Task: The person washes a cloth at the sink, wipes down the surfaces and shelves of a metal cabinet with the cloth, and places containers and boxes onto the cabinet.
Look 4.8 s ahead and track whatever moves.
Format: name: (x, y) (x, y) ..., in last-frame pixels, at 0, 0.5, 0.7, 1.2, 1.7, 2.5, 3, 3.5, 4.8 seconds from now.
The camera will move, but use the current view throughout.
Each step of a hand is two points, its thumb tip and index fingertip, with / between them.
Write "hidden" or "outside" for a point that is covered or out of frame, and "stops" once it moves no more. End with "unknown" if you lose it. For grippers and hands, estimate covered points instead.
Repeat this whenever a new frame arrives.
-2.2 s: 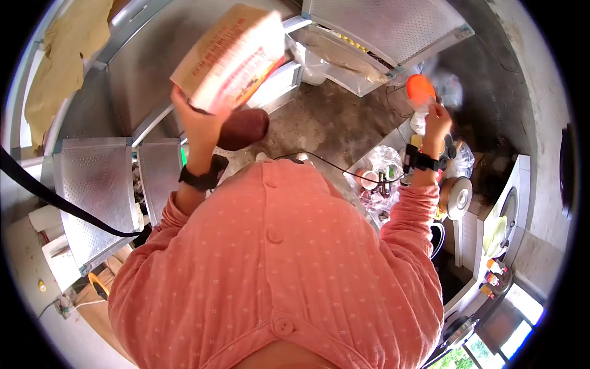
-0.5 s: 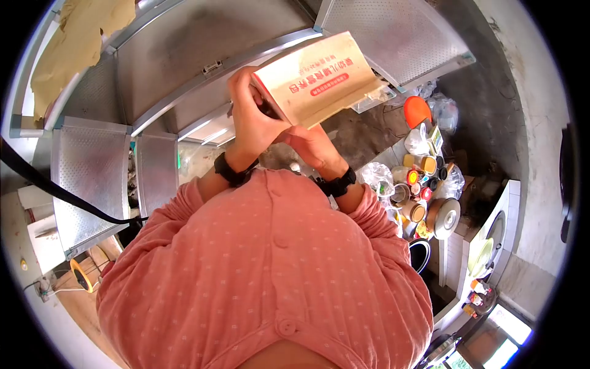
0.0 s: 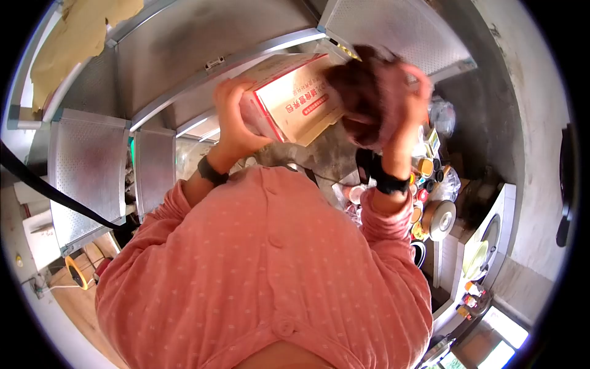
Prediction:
red and white cardboard box: (288, 98) (301, 90) (281, 107) (287, 91) (277, 81) hidden hidden outside outside
dark brown cloth: (369, 97) (275, 109) (318, 107) (292, 110) (350, 98) (359, 98) (376, 127) (371, 128) (297, 129)
left hand: (285, 128)/(252, 81) (284, 128)/(257, 84) (282, 134)/(256, 86) (287, 137)/(267, 93) (268, 104)/(231, 62) unknown
right hand: (395, 92)/(400, 72) (296, 131)/(286, 107) (323, 114)/(317, 94) (298, 120)/(292, 101) (362, 89)/(360, 72) (377, 83)/(381, 71) (390, 118)/(395, 109) (384, 119)/(388, 110) (348, 167)/(352, 141)

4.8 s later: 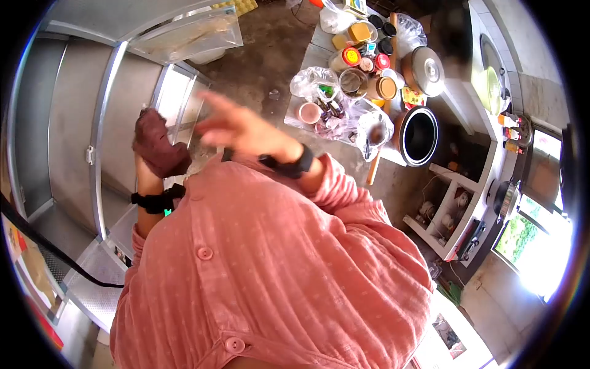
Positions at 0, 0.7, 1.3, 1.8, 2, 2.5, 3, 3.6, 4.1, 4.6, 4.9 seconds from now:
dark brown cloth: (159, 144) (173, 146) (159, 170) (136, 216) (134, 223) (160, 192) (194, 156) (225, 151) (227, 151) (184, 154) (177, 155)
clear jar of orange-red powder: (309, 113) (306, 112) (211, 87) hidden (26, 251) hidden hidden hidden hidden hidden hidden
left hand: (177, 140)/(164, 126) (184, 138)/(179, 137) (139, 155)/(151, 157) (116, 214)/(119, 206) (116, 224)/(119, 216) (116, 200)/(128, 194) (177, 126)/(192, 135) (213, 122)/(228, 137) (214, 122)/(228, 134) (168, 135)/(177, 138) (161, 141)/(158, 137)
right hand: (210, 140)/(201, 105) (301, 118)/(318, 102) (227, 98)/(229, 50) unknown

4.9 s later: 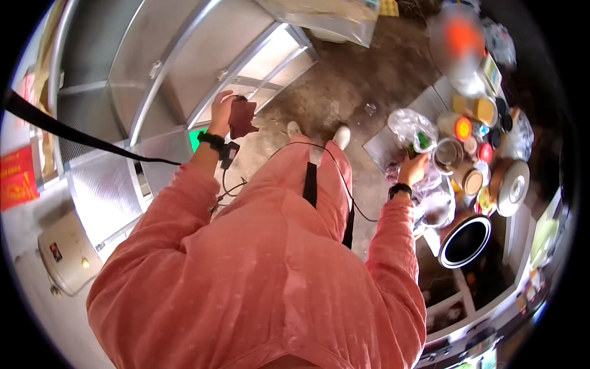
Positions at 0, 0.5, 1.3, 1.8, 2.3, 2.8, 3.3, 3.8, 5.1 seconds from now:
dark brown cloth: (242, 118) (236, 123) (394, 164) (390, 164) (378, 185) (245, 149) (209, 200) (207, 185) (230, 289)
bunch of small dark bottles: (413, 152) (428, 165) (429, 165) (432, 172) (413, 187) (245, 97) (198, 108) (169, 117) hidden
small shiny green packet: (423, 140) (423, 140) (423, 148) (417, 146) (405, 168) (235, 104) (198, 107) (173, 109) (173, 109)
left hand: (233, 96)/(233, 90) (222, 110)/(226, 106) (413, 148)/(405, 145) (406, 151)/(398, 143) (393, 176)/(389, 176) (230, 140)/(233, 139) (195, 192)/(198, 191) (193, 175)/(196, 174) (229, 299)/(225, 294)
right hand: (411, 159)/(424, 159) (412, 158)/(424, 155) (418, 164)/(427, 163) (421, 166)/(425, 167) (406, 181)/(407, 177) (249, 108)/(251, 106) (173, 118)/(176, 107) (181, 116)/(183, 100) (217, 278)/(216, 274)

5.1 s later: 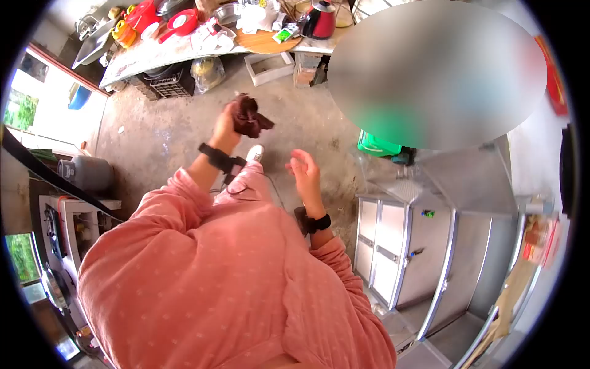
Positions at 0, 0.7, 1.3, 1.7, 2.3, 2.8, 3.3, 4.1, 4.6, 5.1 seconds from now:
dark brown cloth: (249, 116) (238, 35) (242, 34) hidden hidden hidden hidden hidden hidden hidden
blue and white carton: hidden (278, 18) (281, 19) (274, 17) (272, 5) (310, 57) (347, 222) (425, 233) (432, 233) (439, 233)
bunch of green and white sachets: (287, 33) (287, 33) (288, 31) (287, 38) (278, 29) (302, 74) (323, 218) (422, 229) (432, 236) (432, 236)
left hand: (235, 103)/(245, 100) (239, 35)/(229, 31) (285, 28)/(273, 23) (271, 22)/(273, 25) (267, 9)/(274, 16) (295, 62)/(305, 68) (328, 211)/(354, 212) (384, 215)/(388, 209) (377, 241)/(383, 236) (363, 265)/(364, 264)
right hand: (293, 158)/(295, 150) (284, 54)/(289, 56) (284, 38)/(302, 32) (283, 41)/(291, 41) (274, 31)/(279, 32) (297, 75)/(306, 78) (336, 215)/(340, 216) (429, 233)/(427, 236) (435, 227)/(434, 237) (293, 319)/(283, 332)

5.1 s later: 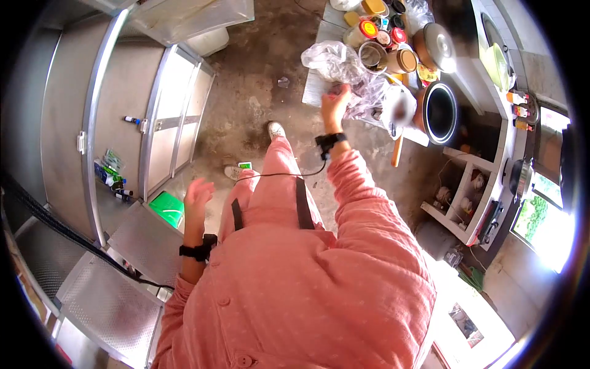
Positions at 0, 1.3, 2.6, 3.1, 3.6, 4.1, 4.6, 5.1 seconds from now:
plastic bag of dark red dried food: (361, 100) (361, 100) (361, 100) (352, 90) (359, 85) (310, 98) (65, 197) (68, 219)
left hand: (206, 190)/(203, 178) (302, 67)/(305, 68) (122, 147)/(123, 148) (312, 118)/(309, 100) (354, 103)/(352, 70) (299, 96)/(302, 89) (56, 216)/(52, 213) (63, 225)/(59, 231)
right hand: (318, 93)/(340, 81) (355, 55)/(352, 52) (364, 109)/(376, 105) (359, 97)/(364, 96) (355, 99)/(355, 94) (351, 112)/(351, 100) (298, 84)/(291, 81) (322, 87)/(317, 81)

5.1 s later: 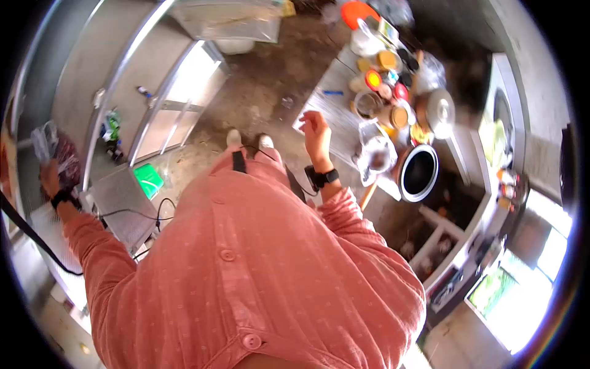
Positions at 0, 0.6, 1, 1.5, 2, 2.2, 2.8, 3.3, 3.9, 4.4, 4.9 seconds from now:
plastic bag of dark red dried food: (58, 155) (56, 143) (57, 149) stops
clear wide-mouth jar: (367, 104) (367, 104) (364, 106) (188, 112) (151, 44) (144, 30) (156, 23) (156, 23) (156, 23) hidden hidden
mug with plastic bag of dark contents: (376, 154) (376, 154) (376, 154) (376, 154) (376, 154) (376, 154) (376, 154) (376, 154) (371, 154) (255, 90) (116, 6)
left hand: (53, 159)/(47, 162) (62, 165)/(53, 162) (109, 159)/(102, 153) (174, 122)/(172, 114) (135, 50)/(136, 51) (139, 38)/(132, 40) (149, 60)/(148, 57) (239, 129)/(241, 129) (224, 127)/(226, 126) (182, 122)/(184, 119) (123, 137)/(124, 132)
right hand: (309, 121)/(306, 115) (363, 123)/(358, 122) (363, 118)/(361, 121) (208, 109)/(209, 101) (256, 126)/(262, 117) (293, 149)/(299, 143) (352, 108)/(363, 111) (376, 196)/(380, 197) (352, 166)/(347, 168) (278, 128)/(273, 121) (130, 8)/(139, 13)

